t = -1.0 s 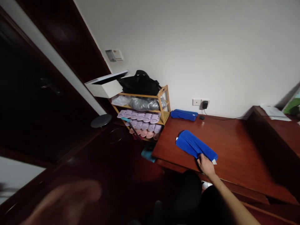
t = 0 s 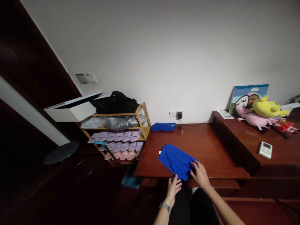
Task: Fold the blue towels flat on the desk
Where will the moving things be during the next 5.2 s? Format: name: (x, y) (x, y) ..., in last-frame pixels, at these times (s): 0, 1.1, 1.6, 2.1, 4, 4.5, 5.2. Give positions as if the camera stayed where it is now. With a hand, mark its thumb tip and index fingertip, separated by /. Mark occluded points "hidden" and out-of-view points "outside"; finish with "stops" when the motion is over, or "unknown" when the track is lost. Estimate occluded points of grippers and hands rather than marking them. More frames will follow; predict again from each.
blue towel with white tag: (172, 164) (166, 173) (167, 171) (168, 169) (192, 161) (187, 171) (186, 161)
folded blue towel: (182, 159) (185, 171) (162, 123) (162, 131) stops
left hand: (176, 174)/(177, 177) (163, 182)/(161, 183) unknown
right hand: (191, 171)/(189, 165) (195, 180)/(190, 177) (176, 121)/(174, 120) (171, 192)/(170, 183) (250, 156)/(249, 154) (275, 157)/(276, 155) (215, 143)/(214, 144)

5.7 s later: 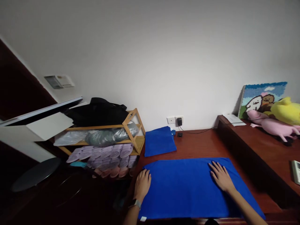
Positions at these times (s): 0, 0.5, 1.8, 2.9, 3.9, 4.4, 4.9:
left hand: (149, 174)/(150, 170) (149, 162)/(150, 159) (150, 164)/(149, 159) (151, 164)/(151, 158) (150, 163)/(150, 158) (158, 169)/(157, 162) (158, 169)/(157, 161)
right hand: (212, 172)/(209, 165) (211, 170)/(209, 163) (204, 162)/(204, 155) (198, 162)/(197, 156) (214, 163)/(214, 155) (173, 166)/(172, 157) (196, 164)/(196, 156)

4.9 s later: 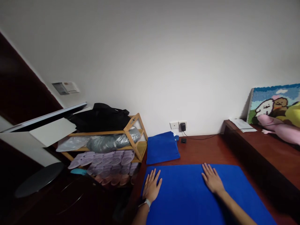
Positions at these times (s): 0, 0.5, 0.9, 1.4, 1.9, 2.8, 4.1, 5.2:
left hand: (160, 178)/(159, 169) (159, 178)/(159, 170) (155, 197)/(156, 185) (153, 201)/(154, 189) (152, 200)/(152, 188) (151, 200)/(151, 188) (154, 173)/(153, 165) (154, 172)/(153, 165)
right hand: (202, 174)/(202, 165) (234, 174)/(234, 166) (204, 196)/(203, 182) (196, 204)/(196, 188) unknown

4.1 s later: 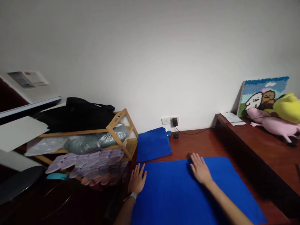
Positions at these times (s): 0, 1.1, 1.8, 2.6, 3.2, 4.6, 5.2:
left hand: (145, 172)/(144, 164) (145, 171)/(144, 164) (145, 171)/(144, 164) (144, 171)/(144, 164) (144, 171)/(144, 164) (147, 197)/(148, 185) (145, 198)/(146, 186)
right hand: (192, 165)/(192, 156) (186, 169)/(185, 159) (226, 166)/(226, 158) (185, 169)/(185, 160) (214, 163)/(214, 154) (187, 198)/(188, 182) (222, 195)/(219, 182)

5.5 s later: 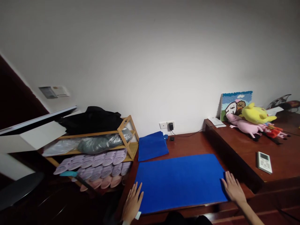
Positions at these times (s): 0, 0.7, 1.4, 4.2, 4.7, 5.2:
blue towel with white tag: (181, 182) (181, 182) (181, 182) (159, 190) (161, 187) (156, 187)
left hand: (142, 192)/(142, 182) (141, 196)/(141, 185) (144, 178)/(144, 170) (126, 215)/(129, 217) unknown
right hand: (222, 182)/(217, 173) (173, 175)/(175, 166) (190, 164)/(190, 157) (142, 163)/(140, 165) (141, 167)/(138, 168) (145, 160)/(146, 161)

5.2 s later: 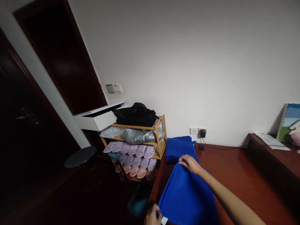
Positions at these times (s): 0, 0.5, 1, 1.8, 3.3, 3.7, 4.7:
blue towel with white tag: (187, 195) (197, 193) outside outside (212, 199) stops
right hand: (179, 162)/(179, 163) (230, 162)/(224, 160) (295, 187)/(275, 176) outside (236, 219)/(233, 203) (239, 222)/(237, 208) (235, 212)/(235, 199)

